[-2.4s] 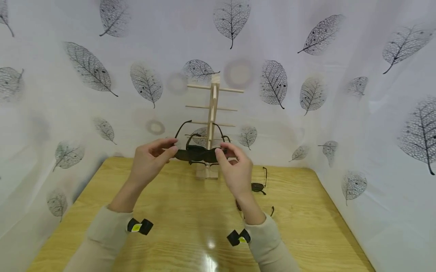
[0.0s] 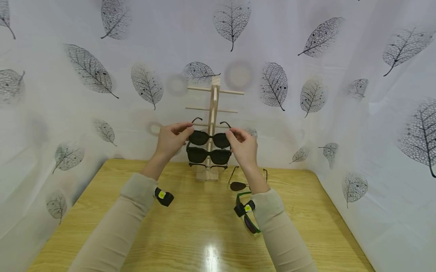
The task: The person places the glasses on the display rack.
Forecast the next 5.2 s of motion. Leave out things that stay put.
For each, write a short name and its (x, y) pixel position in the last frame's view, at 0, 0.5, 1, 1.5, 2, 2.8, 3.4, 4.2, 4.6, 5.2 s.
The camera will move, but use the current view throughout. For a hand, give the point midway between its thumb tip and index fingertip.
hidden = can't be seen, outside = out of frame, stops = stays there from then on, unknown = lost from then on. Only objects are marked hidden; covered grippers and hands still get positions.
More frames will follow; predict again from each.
left hand: (192, 126) (193, 127) (193, 128) (193, 128) (191, 127) (195, 159) (221, 183) (234, 190) (239, 192) (243, 192)
right hand: (227, 131) (227, 132) (227, 131) (227, 131) (228, 131) (243, 146) (255, 171) (266, 203) (267, 215) (262, 224)

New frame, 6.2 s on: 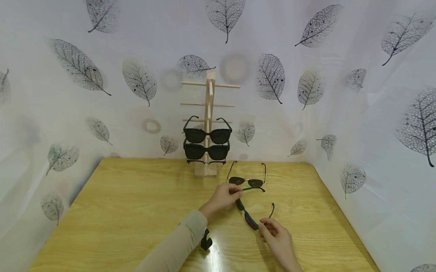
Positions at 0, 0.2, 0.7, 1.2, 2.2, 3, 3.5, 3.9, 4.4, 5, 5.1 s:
green-framed sunglasses: (245, 212) (245, 211) (249, 211) (256, 203) (259, 177) (249, 159) (238, 146) (228, 139) (217, 131) (211, 121) (210, 120)
left hand: (243, 193) (242, 194) (243, 194) (245, 186) (241, 163) (228, 146) (215, 134) (204, 127) (195, 119) (189, 110) (189, 109)
right hand: (259, 222) (261, 222) (267, 217) (275, 204) (281, 171) (272, 149) (261, 134) (250, 126) (240, 119) (231, 111) (230, 110)

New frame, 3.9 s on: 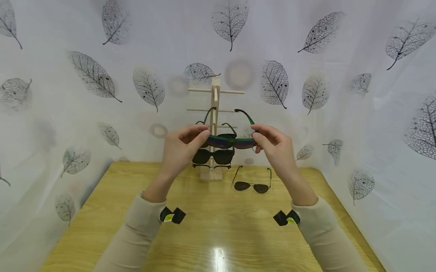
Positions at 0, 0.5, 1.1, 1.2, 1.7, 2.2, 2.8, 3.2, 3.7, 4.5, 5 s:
green-framed sunglasses: (231, 142) (221, 134) (215, 126) (215, 125) stops
left hand: (208, 131) (200, 123) (194, 115) (194, 114) (194, 111) (194, 111) (194, 112) (194, 112) (194, 112) (190, 135) (206, 162)
right hand: (253, 130) (243, 123) (235, 116) (234, 115) (232, 113) (232, 114) (232, 114) (232, 114) (232, 113) (250, 125) (260, 145)

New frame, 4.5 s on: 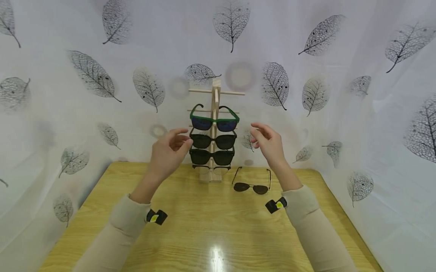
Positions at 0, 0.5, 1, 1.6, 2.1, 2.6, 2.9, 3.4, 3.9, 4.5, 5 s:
metal aviator sunglasses: (251, 187) (251, 187) (251, 187) (251, 187) (251, 187) (252, 186) (252, 187) (252, 187) (253, 188) (256, 190) (262, 185)
left hand: (191, 136) (206, 163) (225, 182) (235, 188) (236, 185) (237, 183) (238, 182) (239, 183) (240, 184) (241, 185) (246, 179)
right hand: (251, 126) (261, 147) (266, 163) (272, 178) (273, 183) (271, 186) (270, 186) (268, 187) (269, 187) (272, 187) (278, 181)

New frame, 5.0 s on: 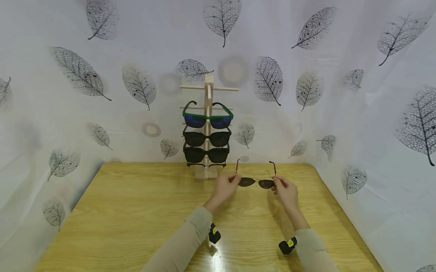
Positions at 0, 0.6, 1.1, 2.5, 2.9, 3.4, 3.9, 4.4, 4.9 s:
metal aviator sunglasses: (257, 182) (267, 170) (269, 162) (260, 124) (247, 109) (227, 100) (214, 94) (208, 94) (209, 97)
left hand: (241, 176) (250, 164) (250, 154) (234, 118) (219, 101) (198, 90) (184, 84) (182, 86) (184, 88)
right hand: (274, 177) (286, 165) (289, 155) (286, 116) (275, 101) (256, 93) (243, 86) (237, 87) (236, 91)

